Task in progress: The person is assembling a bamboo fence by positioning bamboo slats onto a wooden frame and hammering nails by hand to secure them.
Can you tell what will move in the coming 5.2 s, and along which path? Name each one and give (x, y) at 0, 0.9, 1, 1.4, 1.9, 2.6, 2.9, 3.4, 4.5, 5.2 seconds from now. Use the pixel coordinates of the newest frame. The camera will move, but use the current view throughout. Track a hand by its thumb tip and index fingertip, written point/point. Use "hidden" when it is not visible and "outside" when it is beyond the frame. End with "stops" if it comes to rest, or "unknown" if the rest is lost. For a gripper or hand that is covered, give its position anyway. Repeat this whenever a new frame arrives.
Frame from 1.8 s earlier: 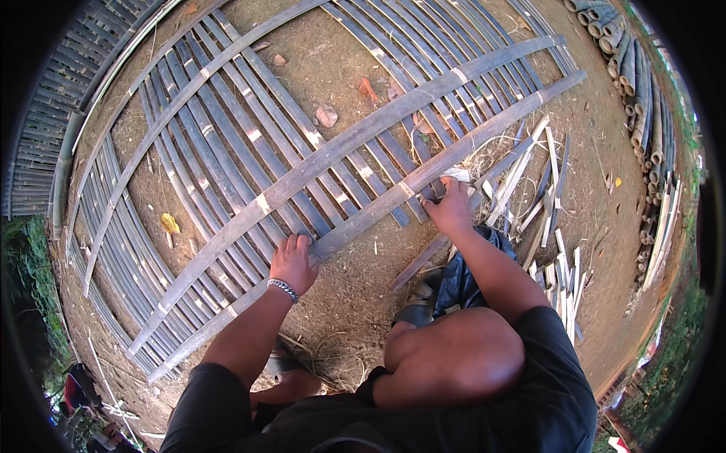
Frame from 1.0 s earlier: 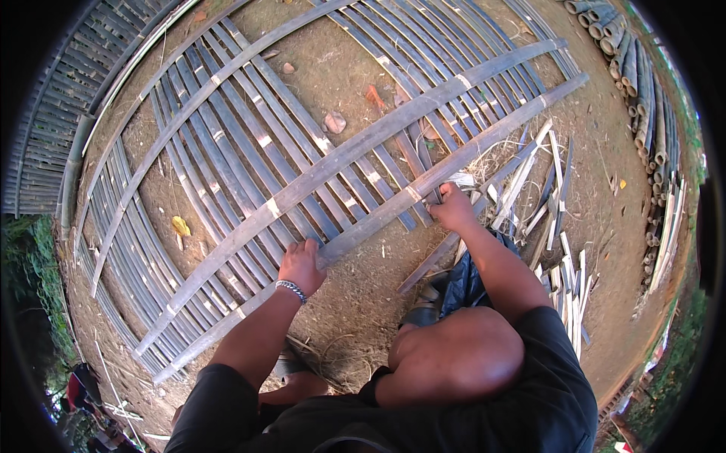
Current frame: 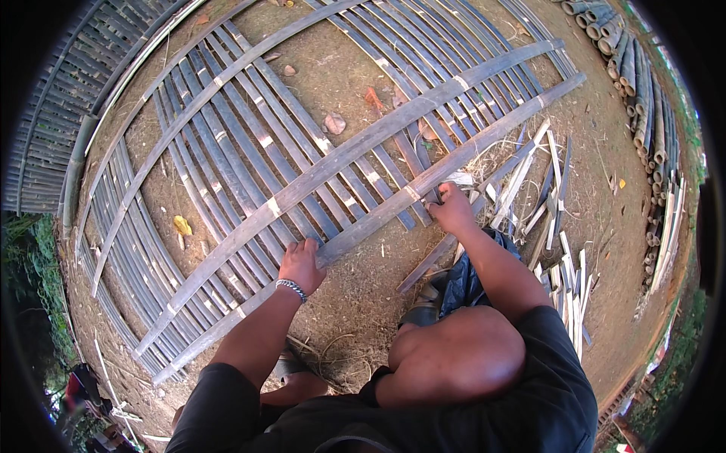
short bamboo slat: (422, 156) (422, 157) (423, 157) (423, 160) (421, 160) (421, 159) (421, 157) (430, 213) (385, 204) (338, 295)
short bamboo slat: (413, 165) (412, 165) (412, 165) (413, 165) (412, 165) (413, 166) (413, 164) (423, 218) (383, 209) (355, 298)
short bamboo slat: (383, 188) (383, 188) (383, 188) (383, 188) (383, 188) (383, 188) (383, 188) (383, 188) (380, 212) (360, 305)
short bamboo slat: (397, 176) (397, 176) (397, 176) (397, 176) (397, 176) (397, 176) (397, 176) (397, 176) (387, 210) (357, 279)
right hand: (427, 206)/(442, 191) (428, 208)/(442, 194) (429, 208)/(443, 194) (431, 216)/(442, 203) (431, 207)/(438, 190) (432, 207)/(445, 188) (428, 205)/(441, 189) (419, 257)/(427, 252) (403, 252)/(411, 228) (438, 268)/(430, 255)

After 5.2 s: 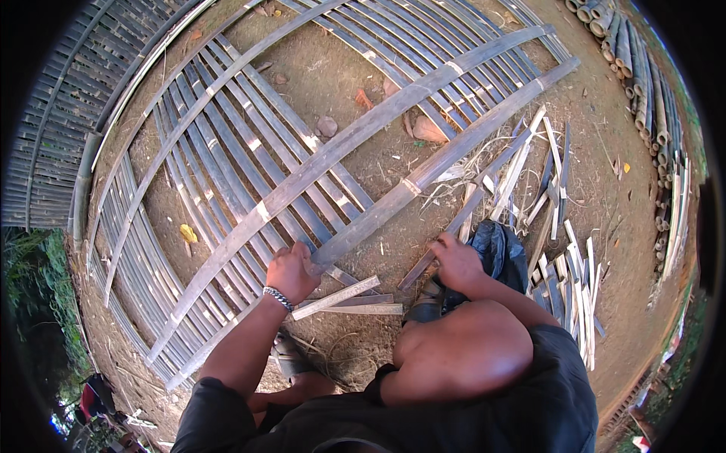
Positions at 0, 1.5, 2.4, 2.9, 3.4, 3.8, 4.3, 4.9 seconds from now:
short bamboo slat: (336, 297) (336, 297) (420, 146) stops
short bamboo slat: (355, 300) (355, 300) (355, 300) (355, 300) (349, 298) (410, 189) (404, 158) (403, 158)
short bamboo slat: (361, 309) (361, 309) (361, 309) (361, 309) (361, 309) (361, 309) (361, 309) (346, 302)
brownish bamboo slat: (427, 260) (384, 169) stops
right hand: (439, 265)/(431, 252) (375, 280)/(370, 268) (442, 181)/(448, 175) (428, 209)/(438, 198) (384, 309)/(379, 295) (435, 226)/(441, 210) (424, 190)/(437, 175) (387, 311)/(383, 301)

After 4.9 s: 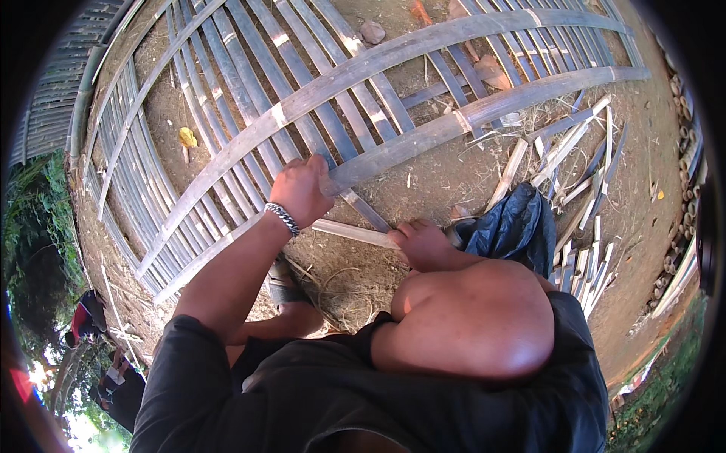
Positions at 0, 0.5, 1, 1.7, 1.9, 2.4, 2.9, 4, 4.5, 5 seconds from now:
short bamboo slat: (355, 233) (416, 125) (435, 97) (426, 96) stops
short dark bamboo slat: hidden hidden hidden (600, 158) (600, 158) (585, 168) (439, 200) (412, 107) (405, 105) (405, 105)
left hand: (325, 195)/(318, 172) (326, 197)/(316, 173) (326, 195)/(318, 171) (318, 194)/(310, 172) (320, 194)/(312, 172) (322, 193)/(314, 172) (324, 195)/(316, 172) (332, 195)/(321, 171) (351, 89)/(334, 66) (352, 55)/(324, 31)
right hand: (396, 249)/(394, 237) (433, 170)/(428, 167) (444, 135)/(442, 135) (560, 155)/(567, 156) (549, 146)/(564, 152) (579, 168)/(581, 162) (447, 229)/(448, 202) (427, 161)/(438, 150) (490, 86)/(503, 66) (479, 71)/(491, 42)

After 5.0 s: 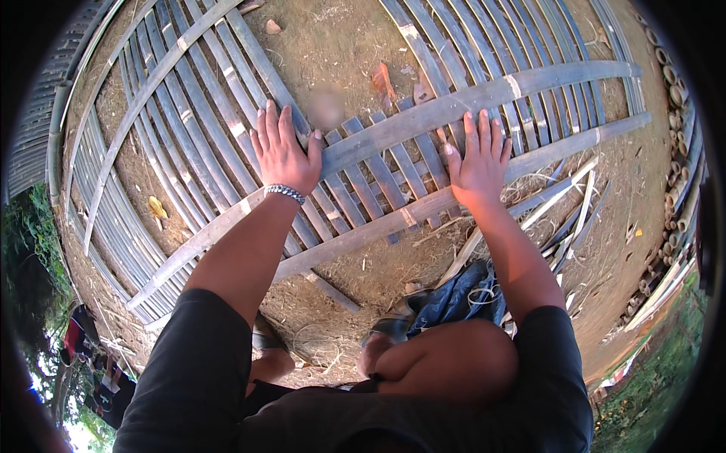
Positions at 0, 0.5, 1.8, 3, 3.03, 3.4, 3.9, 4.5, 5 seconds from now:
short dark bamboo slat: (364, 191) (364, 191) (371, 195) (384, 221) (387, 225) (383, 220) (394, 244) (428, 277) (409, 273)
right hand: (450, 147)/(469, 113) (451, 149)/(468, 117) (387, 246)/(398, 233) (403, 265)/(412, 259) (405, 269)/(415, 263) (401, 273)/(412, 259) (415, 292)/(424, 276) (446, 312)/(451, 301) (421, 305)/(428, 291)

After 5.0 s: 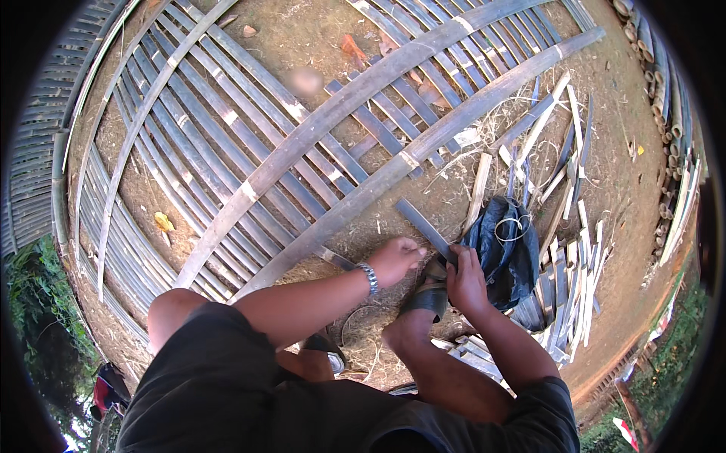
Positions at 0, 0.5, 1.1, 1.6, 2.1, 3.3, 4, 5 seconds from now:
short dark bamboo slat: (428, 231) (403, 190) (371, 162) (368, 159) (372, 165) (363, 175) (353, 163) (372, 156)
left hand: (423, 249)/(418, 249) (319, 118)/(313, 98) (326, 129)/(322, 103) (304, 95)/(287, 79) (312, 117)/(313, 108) (314, 139)/(313, 123) (315, 138)/(315, 122) (302, 114)/(303, 106)
right hand: (450, 266)/(454, 247) (425, 228)/(429, 209) (398, 206)/(404, 187) (397, 205)/(403, 187) (396, 204)/(405, 194) (391, 211)/(403, 197) (348, 169)/(368, 156) (464, 308)/(474, 298)

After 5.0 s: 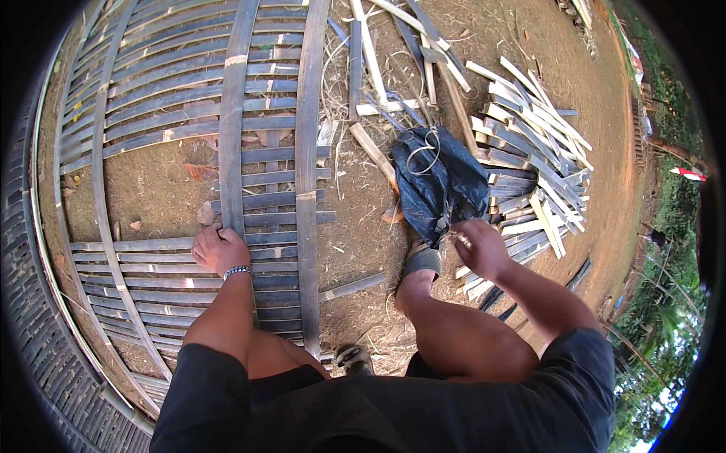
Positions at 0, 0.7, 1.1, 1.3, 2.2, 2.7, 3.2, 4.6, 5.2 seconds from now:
wooden-handled hammer: (453, 93) (453, 86) (459, 84) (482, 121) (462, 118) (465, 114) (474, 117) (333, 205) (357, 190)
black plastic bag: (437, 181) (437, 181) (437, 181) (431, 180) (428, 155) (424, 149) (427, 151) (428, 176) (428, 176)
left hand: (222, 231)/(216, 225) (438, 242)/(404, 206) (448, 266)/(455, 248) (404, 244)/(404, 227) (408, 142)/(392, 142) (402, 144)/(404, 136) (401, 138)/(400, 136) (228, 230)/(225, 229) (233, 222)/(230, 223)
right hand: (449, 243)/(449, 230) (460, 119)/(464, 105) (450, 105)/(454, 113) (464, 163)/(465, 166) (447, 149)/(446, 145) (447, 134)/(446, 129) (456, 136)/(451, 132) (342, 252)/(339, 234) (342, 226)/(349, 212)

